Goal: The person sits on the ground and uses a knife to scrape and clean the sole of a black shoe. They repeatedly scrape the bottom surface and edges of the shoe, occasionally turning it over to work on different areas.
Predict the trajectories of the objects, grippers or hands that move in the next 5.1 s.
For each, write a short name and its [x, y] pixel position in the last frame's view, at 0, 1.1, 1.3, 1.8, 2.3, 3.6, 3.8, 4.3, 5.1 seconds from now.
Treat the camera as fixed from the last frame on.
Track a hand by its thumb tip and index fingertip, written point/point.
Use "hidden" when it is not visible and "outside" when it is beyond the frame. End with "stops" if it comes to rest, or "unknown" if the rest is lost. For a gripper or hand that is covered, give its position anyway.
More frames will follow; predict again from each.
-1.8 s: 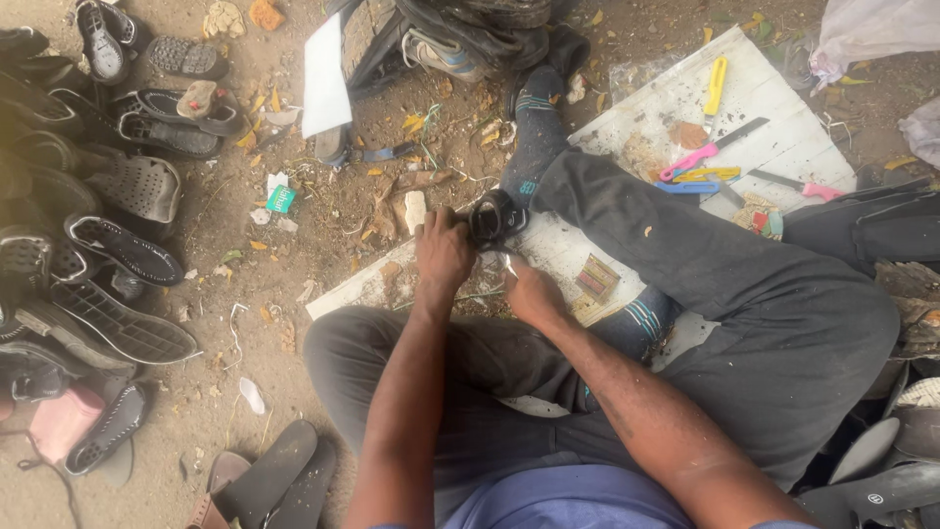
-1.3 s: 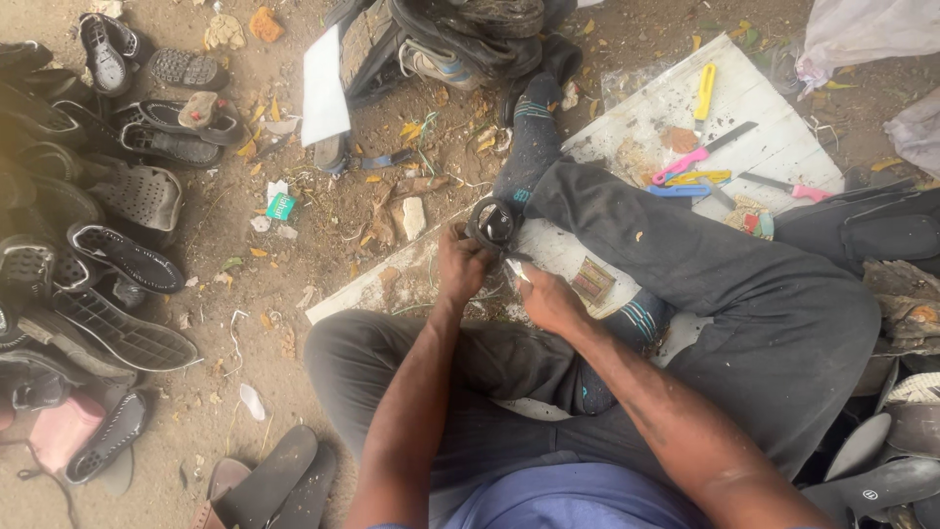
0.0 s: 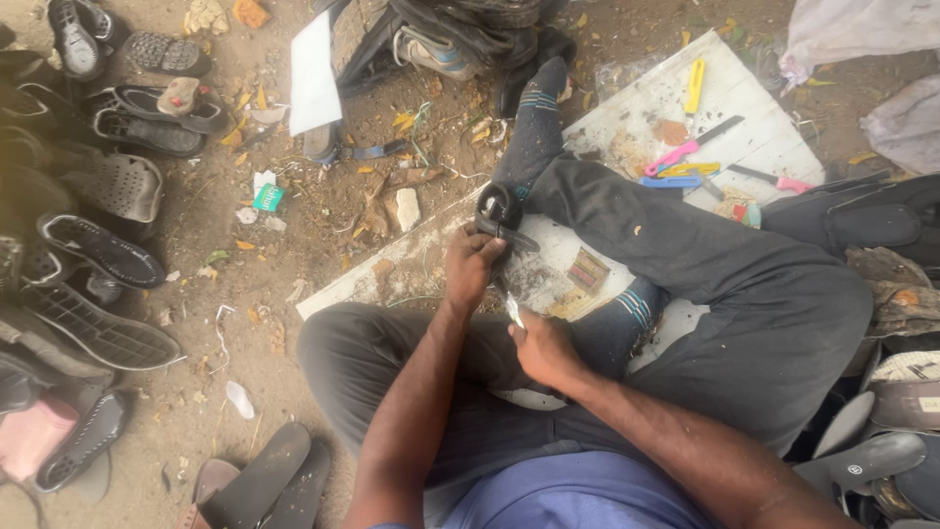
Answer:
yellow-handled knife: [514, 310] [519, 351] [571, 319] [499, 239] [507, 279] [532, 274] [532, 272] [536, 257] [516, 253]
small black strapped shoe: [498, 216] [517, 242] [500, 235] [482, 235] [473, 267] [415, 200] [700, 191] hidden hidden
black slip-on shoe: hidden hidden hidden hidden hidden [476, 1] [476, 1] [476, 1] outside
left hand: [502, 238]/[504, 249] [514, 235]/[515, 237] [505, 255]/[487, 246] [495, 254]/[478, 249] [483, 272]/[471, 269] [442, 232]/[438, 225] [682, 307]/[669, 245] [511, 245]/[500, 253] [496, 73]/[480, 39]
right hand: [510, 326]/[513, 313] [531, 379]/[538, 378] [591, 357]/[582, 316] [517, 275]/[508, 247] [526, 301]/[514, 275] [554, 302]/[542, 257] [551, 297]/[540, 258] [549, 284]/[545, 253] [528, 279]/[525, 248]

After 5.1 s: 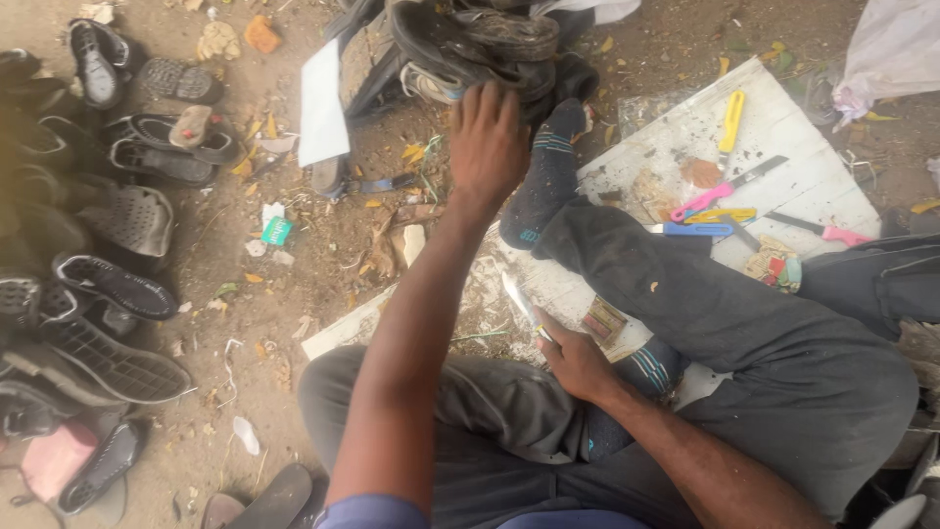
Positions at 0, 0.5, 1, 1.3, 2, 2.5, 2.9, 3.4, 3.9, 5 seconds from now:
yellow-handled knife: [529, 312] [527, 316] [567, 303] [537, 343] [541, 340] [474, 297] [477, 296] [477, 300] [503, 322] [518, 344]
black slip-on shoe: [452, 49] [434, 87] [457, 306] [473, 313] [470, 299] [466, 296] [468, 298] [474, 298] [482, 297] [512, 313]
left hand: [514, 127]/[498, 92] [436, 161]/[416, 148] [447, 320]/[421, 309] [467, 313]/[452, 299] [466, 306]/[468, 299] [464, 318]/[471, 306] [471, 311]/[475, 309] [479, 315]/[478, 309] [475, 312]/[474, 306] [512, 326]/[513, 322]
right hand: [540, 341]/[539, 305] [536, 343]/[534, 308] [567, 336]/[571, 294] [547, 379]/[547, 335] [544, 358]/[546, 323] [495, 326]/[492, 295] [506, 336]/[499, 309] [506, 336]/[500, 304] [513, 349]/[509, 319] [518, 361]/[516, 354]

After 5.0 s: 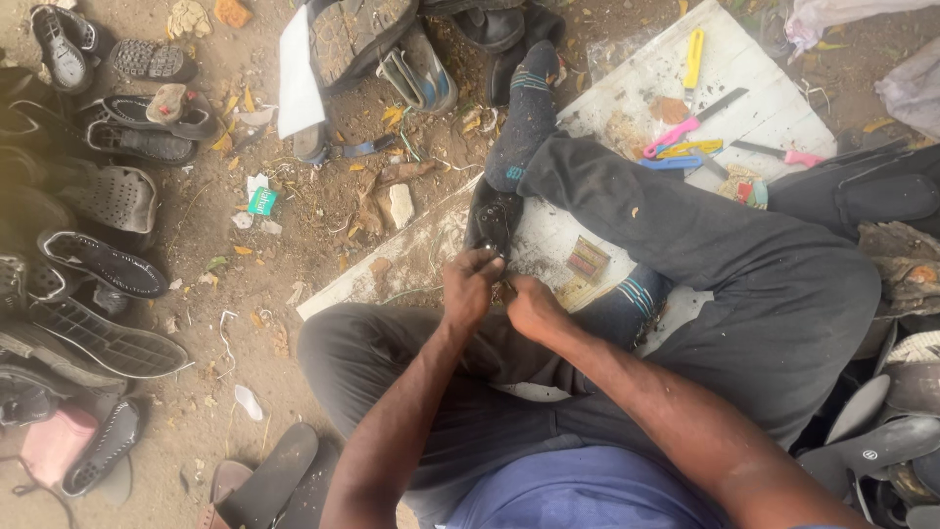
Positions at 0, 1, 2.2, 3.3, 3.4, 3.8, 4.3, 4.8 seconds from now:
yellow-handled knife: [504, 276] [543, 304] [556, 282] [507, 238] [504, 240] [508, 258] [537, 264] [557, 262]
black slip-on shoe: [492, 228] [526, 229] [488, 256] [487, 222] [485, 220] [486, 218] [485, 209] [488, 224]
left hand: [496, 259]/[497, 256] [541, 258]/[542, 254] [535, 256]/[533, 256] [486, 206]/[491, 198] [483, 207]/[487, 202] [466, 207]/[472, 200] [489, 185]/[491, 191] [498, 221]/[494, 216]
right hand: [505, 292]/[502, 288] [540, 326]/[545, 307] [551, 291]/[551, 279] [517, 258]/[517, 240] [520, 268]/[519, 246] [515, 285]/[520, 268] [543, 292]/[544, 273] [558, 280]/[557, 261]

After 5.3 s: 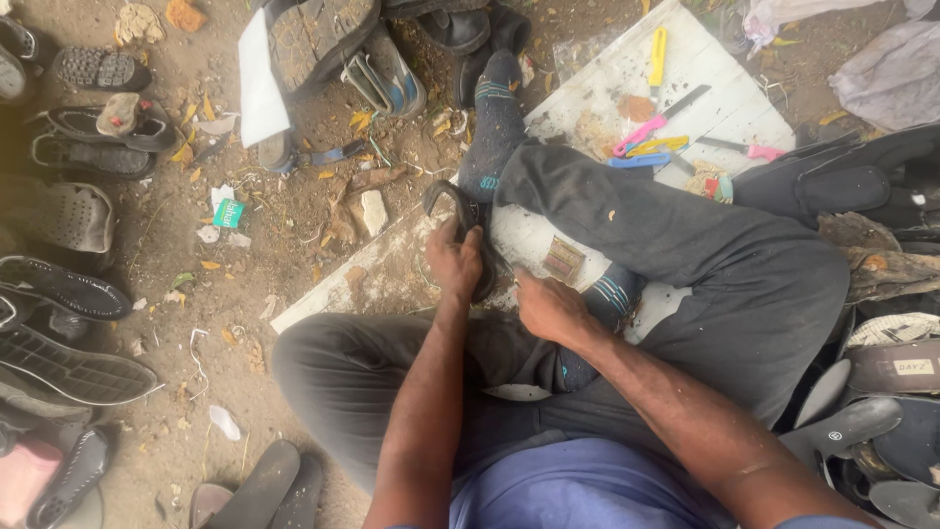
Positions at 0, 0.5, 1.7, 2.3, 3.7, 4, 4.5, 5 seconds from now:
yellow-handled knife: [511, 267] [518, 293] [517, 324] [510, 315] [494, 335] [523, 331] [526, 217] [466, 213]
black slip-on shoe: [464, 232] [466, 231] [463, 238] [465, 241] [494, 245] [498, 243] [494, 244] [484, 255]
left hand: [477, 228]/[466, 218] [462, 222]/[461, 212] [455, 230]/[461, 222] [451, 227]/[439, 216] [515, 237]/[500, 243] [493, 263]/[499, 257] [480, 231]/[458, 227] [464, 227]/[456, 235]
right hand: [516, 289]/[519, 264] [520, 302]/[521, 289] [528, 343]/[528, 314] [517, 333]/[514, 311] [501, 343]/[498, 317] [532, 358]/[526, 327] [542, 246]/[534, 210] [490, 232]/[483, 210]

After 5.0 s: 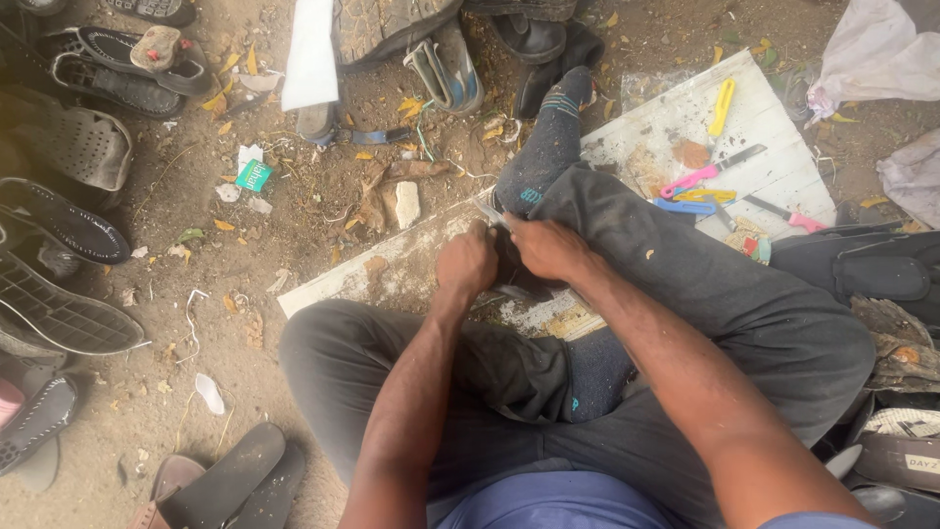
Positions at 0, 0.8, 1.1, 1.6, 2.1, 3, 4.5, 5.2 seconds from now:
yellow-handled knife: [496, 217] [503, 275] [540, 319] [545, 275] [550, 271] [555, 289] [483, 280] [545, 299]
black slip-on shoe: [507, 262] [504, 294] [470, 319] [433, 245] [409, 228] hidden hidden hidden
left hand: [493, 231]/[481, 238] [492, 274]/[481, 276] [465, 295]/[457, 297] [506, 224]/[478, 201] [418, 226]/[409, 222] [521, 271]/[530, 276] [507, 200]/[508, 196] [489, 201]/[474, 190]
right hand: [518, 241]/[513, 217] [537, 295]/[512, 267] [563, 333]/[541, 305] [551, 291]/[547, 266] [563, 300]/[558, 271] [560, 312]/[552, 301] [472, 284]/[470, 277] [539, 322]/[536, 306]

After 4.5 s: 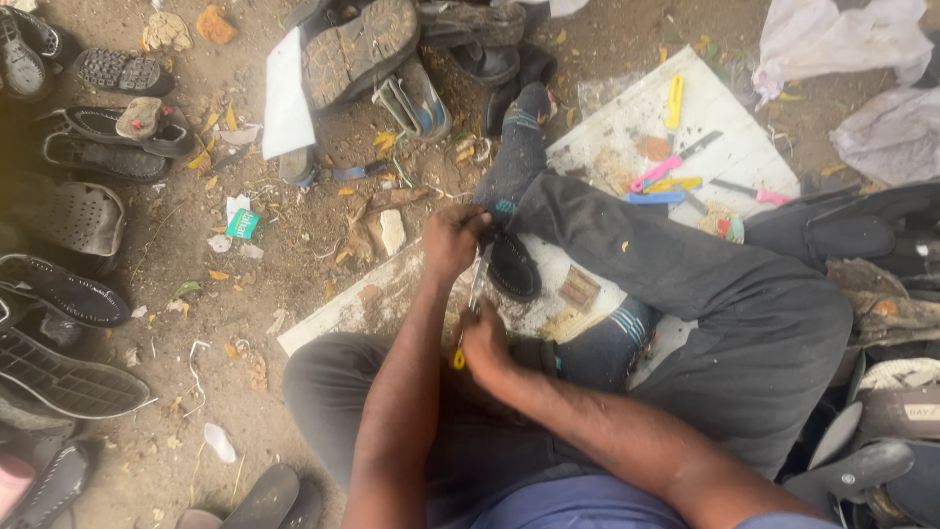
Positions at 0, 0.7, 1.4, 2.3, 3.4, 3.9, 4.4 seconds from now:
yellow-handled knife: [474, 297] [536, 308] [552, 267] [486, 285] [533, 279] [532, 281] [517, 291]
black stitched detached sole: [507, 260] [508, 257] [31, 168] hidden hidden hidden hidden
dusty worn black shoe: [472, 23] [472, 23] [472, 23] outside [427, 251] [445, 242] [458, 245]
left hand: [487, 216]/[488, 212] [470, 219]/[454, 210] [48, 257]/[90, 257] [462, 56]/[459, 20] [460, 241]/[447, 199] [466, 257]/[433, 232] [460, 260]/[462, 239]
right hand: [464, 301]/[461, 295] [534, 331]/[530, 316] [550, 286]/[540, 276] [498, 310]/[490, 297] [530, 302]/[523, 284] [529, 305]/[522, 286] [521, 325]/[512, 303]

